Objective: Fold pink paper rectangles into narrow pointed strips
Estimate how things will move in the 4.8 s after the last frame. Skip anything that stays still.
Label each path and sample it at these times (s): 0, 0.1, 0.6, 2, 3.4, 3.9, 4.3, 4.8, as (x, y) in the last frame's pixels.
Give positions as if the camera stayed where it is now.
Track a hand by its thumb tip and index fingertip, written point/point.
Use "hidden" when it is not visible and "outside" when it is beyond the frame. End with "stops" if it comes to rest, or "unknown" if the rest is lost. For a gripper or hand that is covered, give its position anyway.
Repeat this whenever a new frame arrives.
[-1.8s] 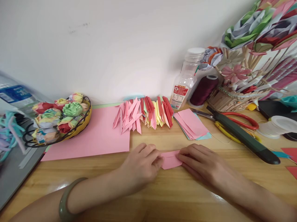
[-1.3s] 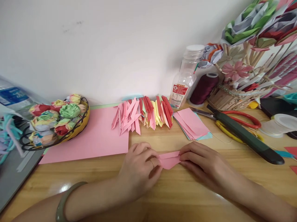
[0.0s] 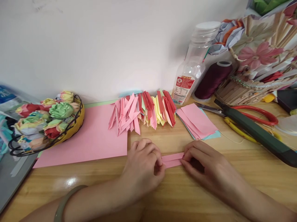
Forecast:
pink paper folded into a narrow strip: (173, 160) (172, 160) (176, 161) (175, 160) (172, 167) (172, 163) stops
left hand: (160, 162)/(159, 165) (160, 161)/(162, 161) (165, 167)/(172, 164) (166, 178)/(174, 166) (164, 166)/(164, 170) (166, 162)/(164, 165) (162, 158)/(160, 160) (159, 157)/(159, 158)
right hand: (185, 158)/(186, 164) (185, 158)/(186, 164) (189, 157)/(185, 162) (198, 181)/(177, 167) (188, 177)/(183, 175) (184, 169)/(180, 170) (182, 160)/(183, 163) (187, 157)/(186, 162)

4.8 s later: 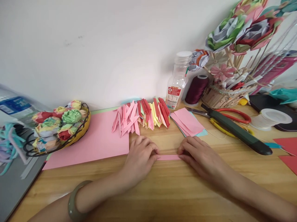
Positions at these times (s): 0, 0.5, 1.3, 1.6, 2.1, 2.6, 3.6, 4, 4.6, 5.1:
pink paper folded into a narrow strip: (168, 157) (168, 158) (171, 164) (171, 163) (172, 169) (173, 161) (172, 148) (168, 141) (132, 121) (130, 125)
left hand: (157, 154)/(157, 155) (158, 155)/(159, 154) (169, 164)/(169, 166) (167, 163)/(174, 165) (169, 167)/(170, 173) (164, 160)/(164, 163) (154, 149)/(156, 153) (148, 142)/(151, 142) (131, 122)/(128, 124) (160, 157)/(155, 158)
right hand: (180, 152)/(180, 157) (182, 155)/(182, 160) (177, 167)/(171, 168) (181, 166)/(170, 169) (179, 171)/(178, 180) (186, 163)/(184, 169) (193, 149)/(179, 146) (200, 146)/(183, 136) (198, 131)/(192, 121) (199, 131)/(192, 125)

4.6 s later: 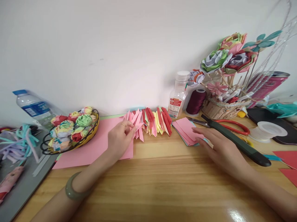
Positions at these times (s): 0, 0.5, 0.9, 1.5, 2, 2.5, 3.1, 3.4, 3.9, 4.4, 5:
pink paper rectangle: (188, 129) (186, 129) (169, 161) (173, 163) (171, 161) (170, 160) (168, 155) (169, 156) (173, 154) (168, 156) (167, 160)
left hand: (137, 128)/(134, 129) (162, 162)/(157, 163) (168, 171)/(166, 156) (165, 173)/(162, 173) (165, 169)/(166, 172) (159, 163)/(162, 165) (159, 159)/(159, 165) (158, 160)/(159, 165) (167, 167)/(174, 166) (166, 169)/(172, 162) (161, 180)/(163, 168)
right hand: (198, 139)/(192, 130) (199, 140)/(192, 134) (190, 170)/(177, 171) (189, 168)/(182, 154) (186, 166)/(187, 172) (185, 163)/(185, 162) (182, 158)/(186, 162) (183, 159)/(186, 162) (185, 156)/(185, 160) (177, 199)/(169, 158) (181, 214)/(169, 160)

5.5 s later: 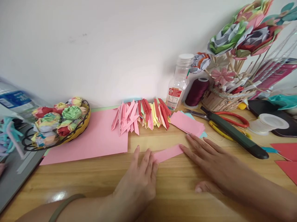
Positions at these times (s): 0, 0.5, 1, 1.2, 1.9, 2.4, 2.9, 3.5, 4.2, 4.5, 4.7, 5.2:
pink paper rectangle: (167, 154) (170, 153) (166, 156) (170, 159) (173, 158) (173, 157) (173, 157) (179, 180) (183, 179) stops
left hand: (157, 174)/(158, 161) (153, 161)/(158, 152) (161, 173)/(171, 162) (161, 169)/(166, 163) (161, 183)/(161, 181) (162, 182)/(164, 180) (163, 180)/(163, 178) (161, 170)/(164, 167) (162, 165)/(167, 160) stops
right hand: (190, 189)/(182, 147) (183, 155)/(180, 155) (181, 178)/(171, 178) (179, 173)/(175, 179) (175, 168)/(174, 174) (174, 166)/(174, 172) (175, 165)/(174, 168) (175, 170)/(171, 174) (179, 159)/(170, 159) (179, 162)/(173, 164) (178, 163)/(173, 164) (180, 163)/(172, 162)

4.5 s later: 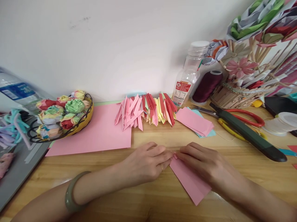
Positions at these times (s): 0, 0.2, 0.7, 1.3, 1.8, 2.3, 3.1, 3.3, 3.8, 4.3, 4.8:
pink paper rectangle: (190, 179) (190, 179) (190, 179) (190, 178) (178, 156) (178, 155) (176, 151) (177, 150) (178, 150) (177, 155) (172, 179)
left hand: (167, 163)/(173, 158) (167, 163)/(174, 159) (167, 164)/(173, 158) (165, 163)/(173, 159) (170, 170)/(171, 170) (168, 167)/(171, 168) (168, 166)/(164, 170) (168, 167)/(164, 170) (172, 169)/(169, 167) (167, 160)/(163, 159) (167, 165)/(169, 162)
right hand: (185, 161)/(178, 162) (185, 162)/(178, 162) (187, 161)/(177, 160) (200, 165)/(199, 173) (186, 165)/(185, 172) (180, 174)/(182, 174) (180, 160)/(183, 168) (180, 160)/(183, 167) (180, 161)/(183, 166) (183, 179)/(173, 171) (185, 155)/(183, 154)

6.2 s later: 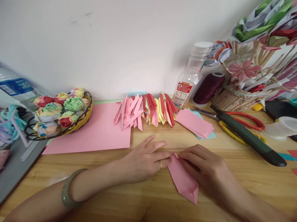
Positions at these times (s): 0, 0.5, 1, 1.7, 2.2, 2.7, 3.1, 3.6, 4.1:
pink paper rectangle: (183, 178) (183, 180) (183, 180) (183, 180) (183, 178) (176, 159) (177, 160) (177, 159) (176, 158)
left hand: (160, 160)/(171, 160) (161, 161)/(174, 159) (163, 164)/(174, 159) (162, 163)/(172, 161) (162, 163)/(170, 161) (163, 161)/(162, 163) (165, 164)/(163, 165) (166, 159)/(166, 163) (166, 161)/(167, 165)
right hand: (184, 158)/(177, 158) (185, 167)/(178, 163) (187, 169)/(177, 165) (187, 168)/(180, 168) (192, 164)/(187, 168) unknown

